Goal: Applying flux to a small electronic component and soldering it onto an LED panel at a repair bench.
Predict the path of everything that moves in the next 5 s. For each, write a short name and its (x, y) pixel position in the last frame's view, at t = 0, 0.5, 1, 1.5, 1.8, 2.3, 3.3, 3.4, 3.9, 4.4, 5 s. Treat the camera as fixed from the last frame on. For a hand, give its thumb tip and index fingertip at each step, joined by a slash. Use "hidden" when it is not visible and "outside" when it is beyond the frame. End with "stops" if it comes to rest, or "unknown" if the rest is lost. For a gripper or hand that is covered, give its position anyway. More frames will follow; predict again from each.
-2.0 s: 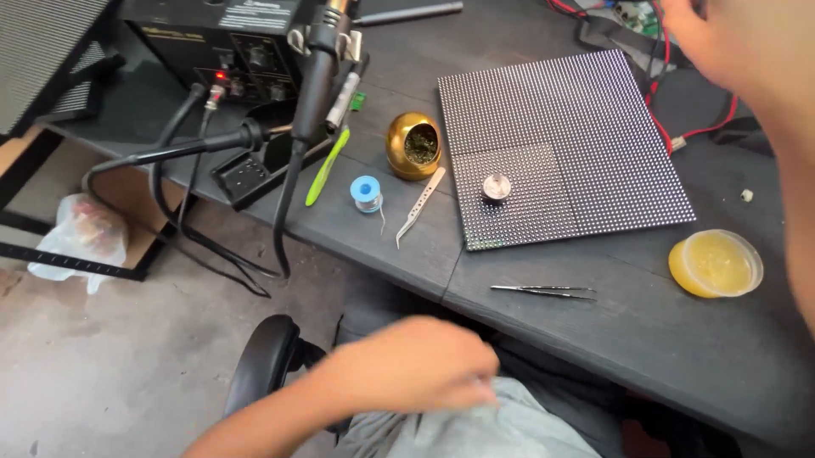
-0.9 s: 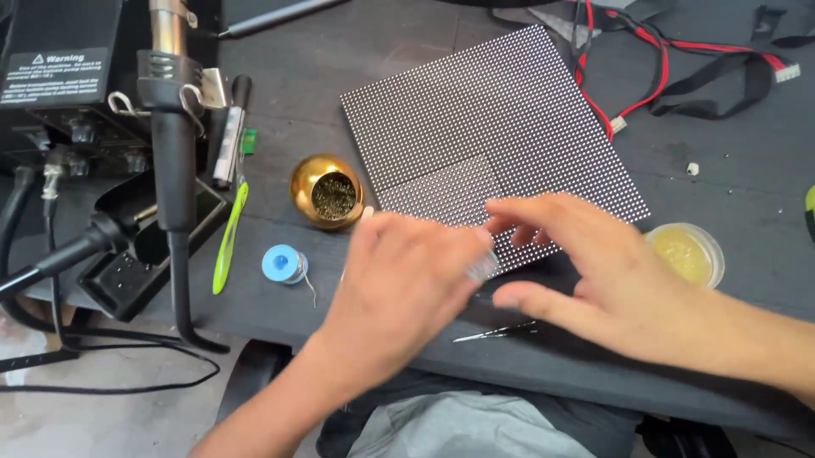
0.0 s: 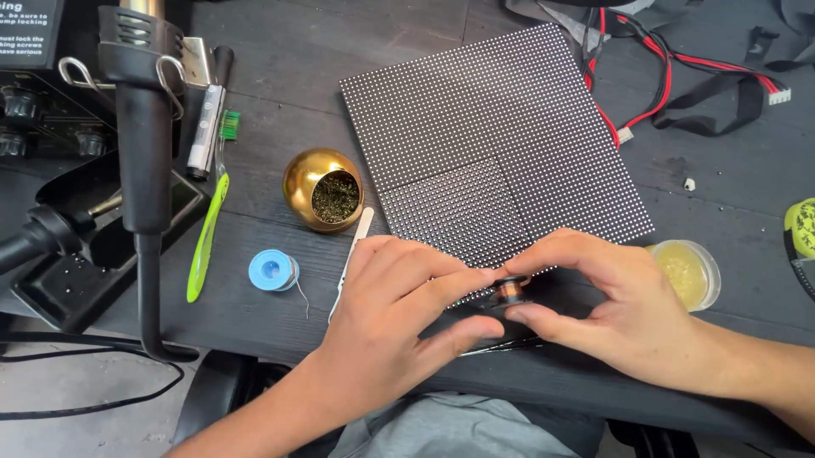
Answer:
small copper wire spool with white label: (511, 291) (526, 294) (530, 286) (520, 305) (519, 300) (519, 303) (505, 285) (501, 284) (487, 286) (482, 291) (470, 288)
left hand: (498, 326)/(494, 275) (488, 303)/(474, 302) (485, 307)/(479, 300) (474, 323)/(484, 298) (481, 326)/(483, 314) (467, 325)/(479, 327) (428, 287)/(424, 299) (420, 277)/(420, 288) (480, 298)/(472, 281) (467, 279)/(469, 292) (482, 295)/(480, 274)
right hand: (517, 313)/(510, 266) (529, 314)/(530, 277) (536, 314)/(545, 273) (525, 328)/(506, 290) (524, 323)/(514, 283) (523, 323)/(507, 295) (513, 300)/(507, 264) (510, 298)/(502, 266) (498, 290)/(497, 264) (503, 290)/(499, 273) (510, 296)/(508, 272)

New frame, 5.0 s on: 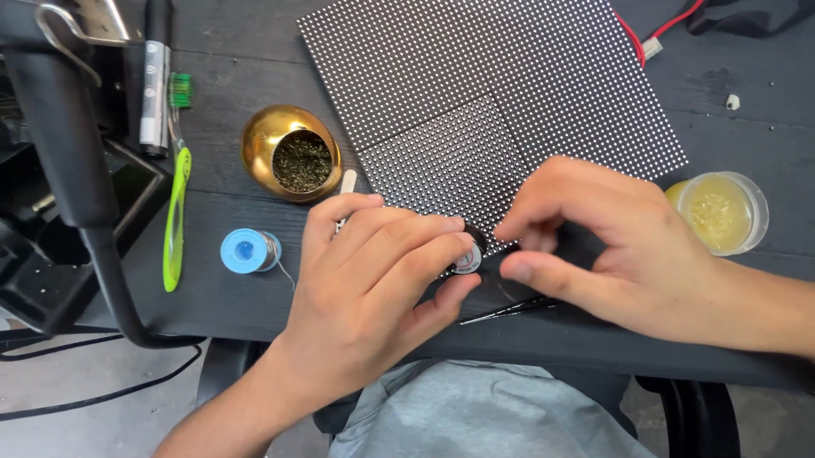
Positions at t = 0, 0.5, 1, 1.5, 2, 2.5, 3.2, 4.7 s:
small copper wire spool with white label: (467, 252) (467, 272) (461, 285) (433, 279) (437, 262) (431, 240) (437, 271) (443, 293)
left hand: (472, 267)/(467, 243) (486, 280)/(470, 247) (462, 299)/(453, 272) (457, 293)/(443, 271) (457, 273)/(449, 254) (437, 255)/(448, 212) (431, 279)/(451, 263) (444, 311)/(446, 297)
right hand: (507, 264)/(504, 235) (494, 288)/(495, 285) (496, 327)/(497, 313) (485, 330)/(499, 319) (524, 240)/(543, 236) (544, 303)/(555, 277) (528, 314)/(534, 282) (473, 320)/(486, 316)

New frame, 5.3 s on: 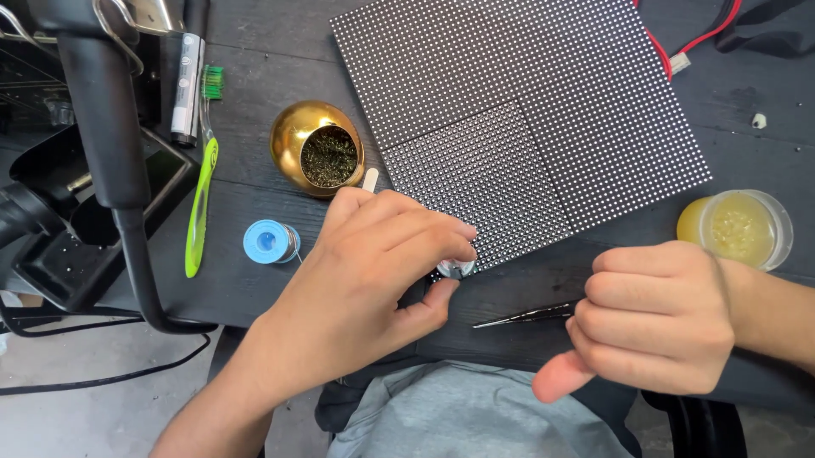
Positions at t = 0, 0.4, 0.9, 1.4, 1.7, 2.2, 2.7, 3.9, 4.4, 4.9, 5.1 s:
small copper wire spool with white label: (456, 266) (456, 263) (468, 280) (467, 283) (464, 284) (472, 285) (471, 286) (459, 267) (463, 274) stops
blue solder wire spool: (270, 242) (270, 242) (270, 242) (270, 242) (270, 242) (270, 242) (270, 242) (270, 242) (270, 242) (483, 426) (557, 426)
left hand: (450, 280)/(462, 266) (457, 276)/(463, 260) (473, 301)/(474, 282) (473, 305)/(472, 287) (465, 306)/(467, 289) (470, 304)/(485, 282) (488, 316)/(496, 271) (443, 282)/(483, 252) (278, 286)/(248, 205) outside/(482, 431) outside
right hand: (534, 395)/(585, 328) (512, 330)/(530, 293) (489, 297)/(514, 285) (501, 313)/(519, 301) (504, 323)/(522, 313) (497, 330)/(509, 318) (494, 330)/(511, 319) (520, 400)/(533, 363) (535, 411)/(553, 373) (535, 417)/(528, 392) (562, 434)/(553, 397)

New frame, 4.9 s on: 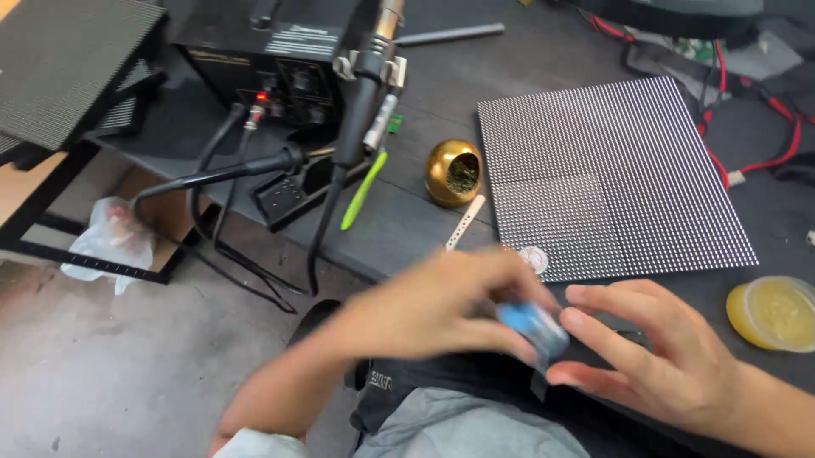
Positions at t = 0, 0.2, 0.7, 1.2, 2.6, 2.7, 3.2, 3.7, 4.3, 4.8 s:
blue solder wire spool: (532, 331) (584, 360) (594, 356) (603, 349) (601, 322) (599, 321) (603, 309) (607, 297) (594, 316) (593, 316)
black soldering iron: (242, 168) (242, 168) (242, 168) (252, 162) (388, 291) (390, 289) (391, 289) stops
left hand: (527, 353)/(536, 311) (568, 365)/(577, 341) (558, 379)/(540, 399) (205, 187)/(216, 180) (443, 251)/(431, 246) (444, 247)/(434, 240) (442, 240)/(437, 230) (444, 236)/(440, 227) stops
right hand: (567, 369)/(568, 319) (587, 376)/(585, 321) (588, 379)/(567, 337) (593, 357)/(586, 318) (575, 303)/(580, 301) (571, 304)/(580, 301) (568, 316)/(576, 297) (580, 307)/(575, 297) (563, 298)/(562, 293) (562, 299)/(561, 294)

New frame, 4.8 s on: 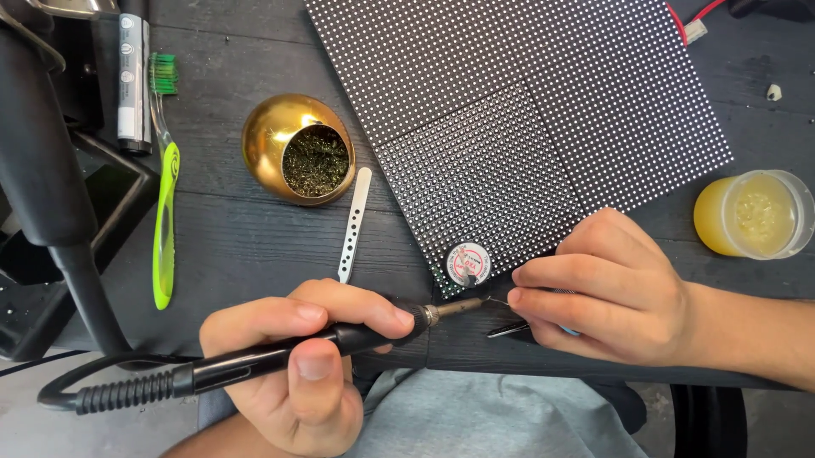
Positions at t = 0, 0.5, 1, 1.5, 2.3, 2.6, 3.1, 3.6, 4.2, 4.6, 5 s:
right hand: (521, 308)/(516, 298) (521, 309)/(514, 296) (531, 312)/(528, 305) (527, 308)/(526, 307) (525, 305)/(522, 302) (529, 312)/(525, 300) (533, 309)/(526, 297) (531, 308)/(525, 299) (535, 294)/(535, 300) stops

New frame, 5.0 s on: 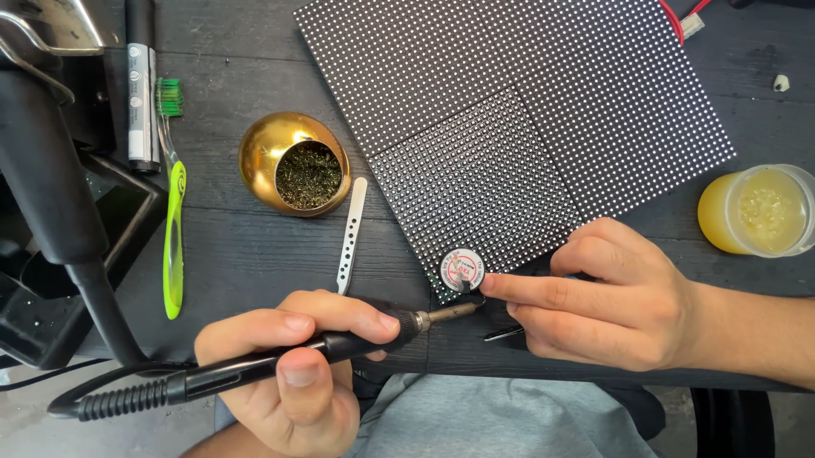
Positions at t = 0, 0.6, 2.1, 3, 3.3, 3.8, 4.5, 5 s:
left hand: (295, 356)/(294, 328) (298, 356)/(292, 328) (291, 358)/(289, 326) (280, 367)/(291, 324) stops

